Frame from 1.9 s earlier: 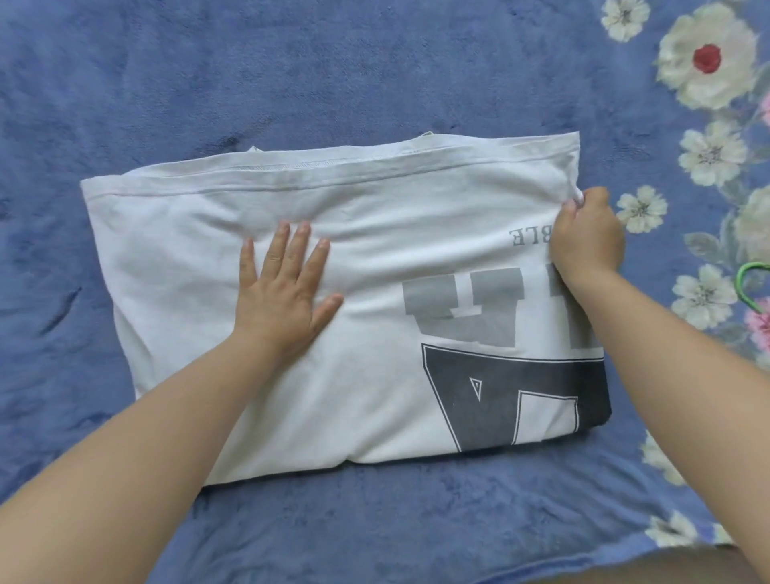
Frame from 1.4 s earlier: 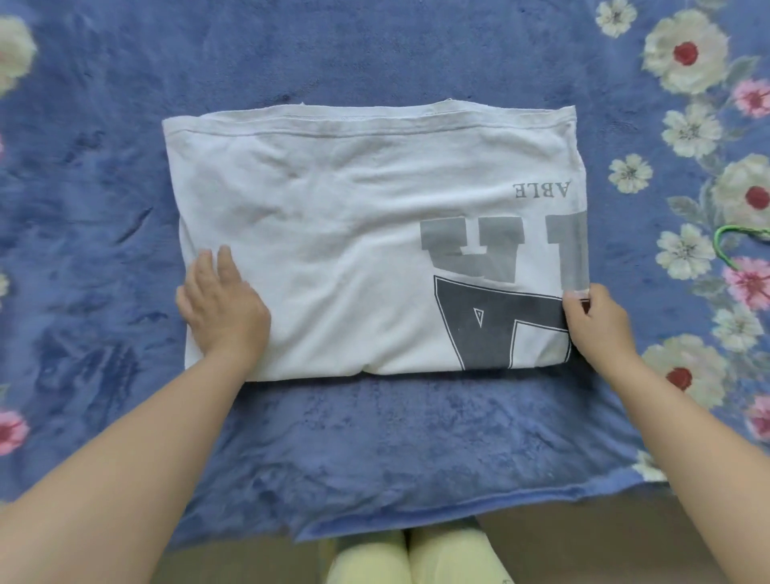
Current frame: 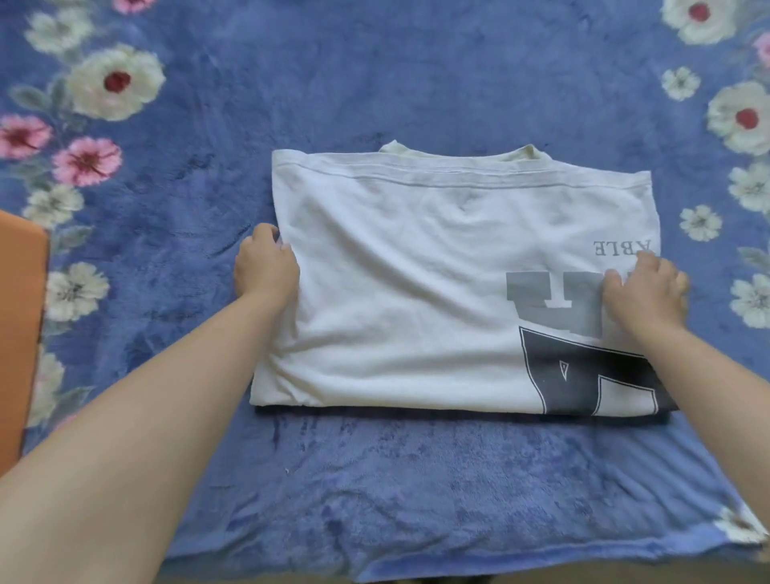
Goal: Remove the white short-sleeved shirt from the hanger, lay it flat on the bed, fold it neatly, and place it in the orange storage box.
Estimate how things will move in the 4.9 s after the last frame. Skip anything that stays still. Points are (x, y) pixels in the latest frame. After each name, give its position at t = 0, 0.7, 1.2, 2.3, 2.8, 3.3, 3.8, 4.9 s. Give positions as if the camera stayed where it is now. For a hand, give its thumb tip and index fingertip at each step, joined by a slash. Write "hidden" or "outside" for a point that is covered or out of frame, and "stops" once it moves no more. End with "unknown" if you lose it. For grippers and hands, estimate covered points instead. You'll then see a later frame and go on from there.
white short-sleeved shirt: (463, 287) (464, 282) (424, 274) (453, 277) (478, 271) (511, 254) (522, 270) (382, 251)
left hand: (278, 239)/(271, 232) (299, 234)/(296, 235) (269, 241)/(269, 242) (445, 252)/(446, 238) (485, 249)/(480, 237) (607, 196)/(611, 183) (596, 192)/(587, 205) (293, 137)/(319, 154)
right hand: (614, 270)/(642, 254) (307, 159)/(314, 149) (278, 152)/(285, 150) (606, 165)/(596, 167) (613, 154)/(610, 149) (639, 316)/(684, 330) (630, 354)/(626, 339) (303, 358)/(322, 331)

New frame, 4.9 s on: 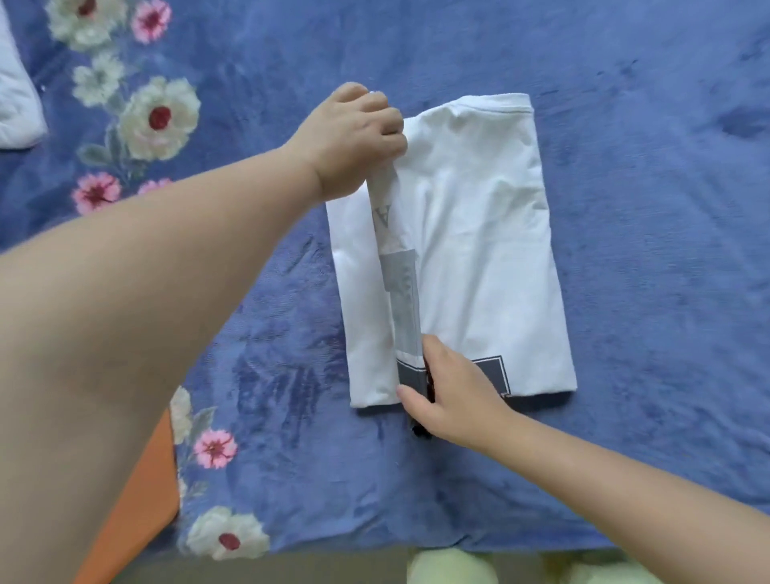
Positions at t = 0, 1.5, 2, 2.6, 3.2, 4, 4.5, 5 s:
white short-sleeved shirt: (451, 253) (435, 263) (441, 225) (429, 202) (431, 206) stops
left hand: (337, 149)/(367, 161) (362, 307)/(399, 296) (380, 259)/(375, 262) (325, 193)/(332, 201) (362, 257)/(359, 266) (358, 260)/(362, 266) (327, 183)/(335, 205) (329, 152)/(328, 177)
right hand: (391, 376)/(402, 343) (528, 300)/(487, 293) (513, 255)/(513, 252) (546, 125)/(547, 153) (533, 202)/(543, 221) (537, 218)/(541, 220) (542, 153)/(553, 184) (524, 116)/(531, 144)

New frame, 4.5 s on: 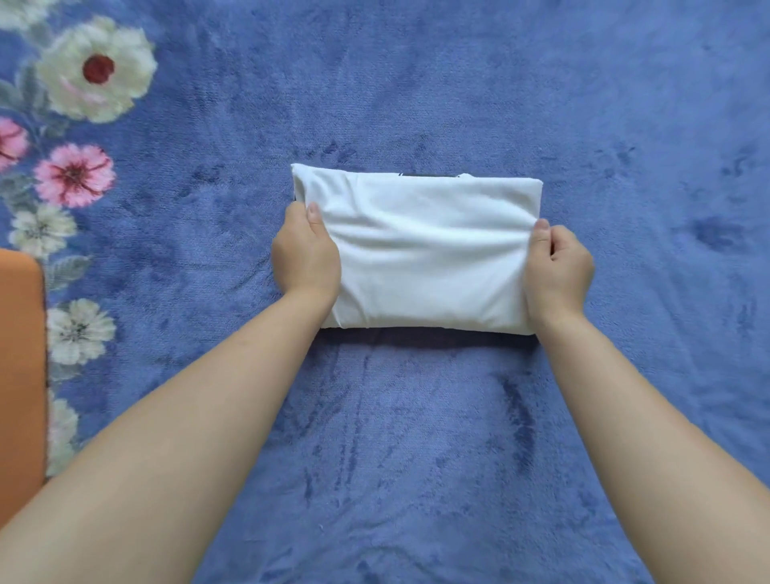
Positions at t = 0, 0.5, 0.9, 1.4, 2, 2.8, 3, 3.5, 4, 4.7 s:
white short-sleeved shirt: (423, 250) (417, 252) (416, 245) (413, 250) (396, 325) hidden outside outside outside outside
left hand: (303, 199)/(308, 224) (312, 164)/(306, 189) (301, 144)/(290, 170) (344, 249)/(346, 251) (301, 346)/(315, 297) unknown
right hand: (539, 221)/(545, 257) (527, 177)/(530, 208) (534, 165)/(533, 186) (482, 248)/(485, 244) (515, 380)/(462, 312) unknown

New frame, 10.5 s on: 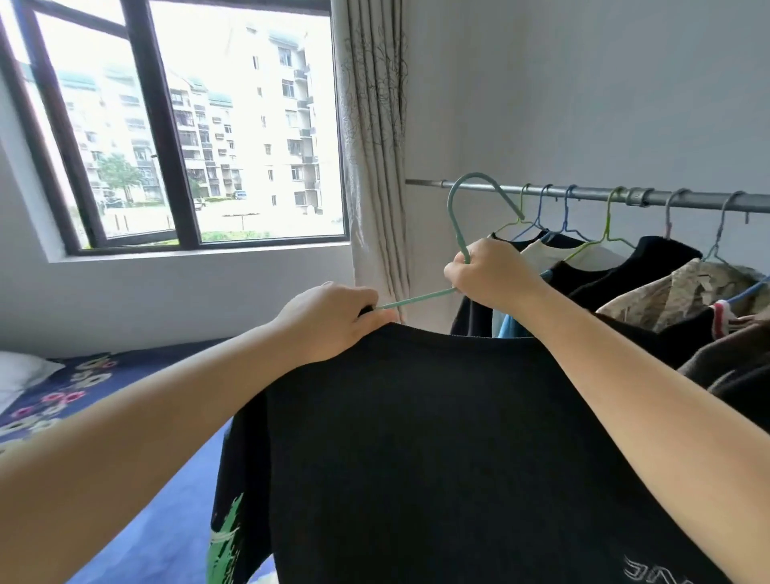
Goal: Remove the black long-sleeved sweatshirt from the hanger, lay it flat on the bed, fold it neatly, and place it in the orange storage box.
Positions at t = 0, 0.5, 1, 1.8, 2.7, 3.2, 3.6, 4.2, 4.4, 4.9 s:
black long-sleeved sweatshirt: (445, 464) (340, 401) (307, 360) (285, 349) (251, 397) (270, 436) (270, 469) (246, 428) (231, 388) (224, 312)
teal wire hanger: (461, 285) (336, 270) (307, 250) (299, 247) (338, 303) (363, 441) (345, 487) (299, 393) stops
left hand: (397, 308)/(360, 324) (287, 277)/(262, 291) (271, 260)/(252, 269) (223, 243)/(208, 255) (207, 265)/(217, 276) (241, 350)/(251, 359) (247, 382)/(253, 391) (196, 286)/(202, 297) (166, 247)/(174, 259) (103, 191)/(120, 197)
right hand: (454, 268)/(467, 286) (333, 267)/(351, 274) (314, 252)/(310, 261) (309, 246)/(298, 247) (337, 282)/(345, 279) (353, 436)/(369, 428) (333, 476)/(339, 477) (231, 364)/(232, 359) (216, 319)/(221, 326) (200, 228)/(214, 237)

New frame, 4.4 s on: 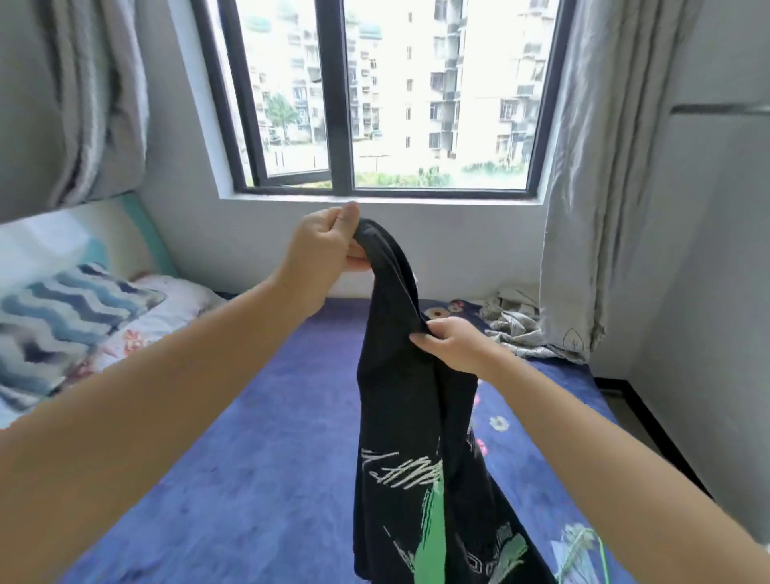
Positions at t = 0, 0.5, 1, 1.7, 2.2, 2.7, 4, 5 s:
black long-sleeved sweatshirt: (415, 446) (432, 334) (437, 399) (487, 353) (529, 352) (378, 374) (420, 387) outside
left hand: (357, 204)/(372, 232) (259, 73)/(290, 86) (302, 166)/(319, 195) (390, 231)/(391, 242) (434, 163)/(458, 177) (378, 104)/(396, 126) (320, 239)/(306, 222) outside
right hand: (411, 337)/(421, 356) (429, 167)/(455, 191) (487, 210)/(522, 216) (510, 130)/(493, 137) unknown

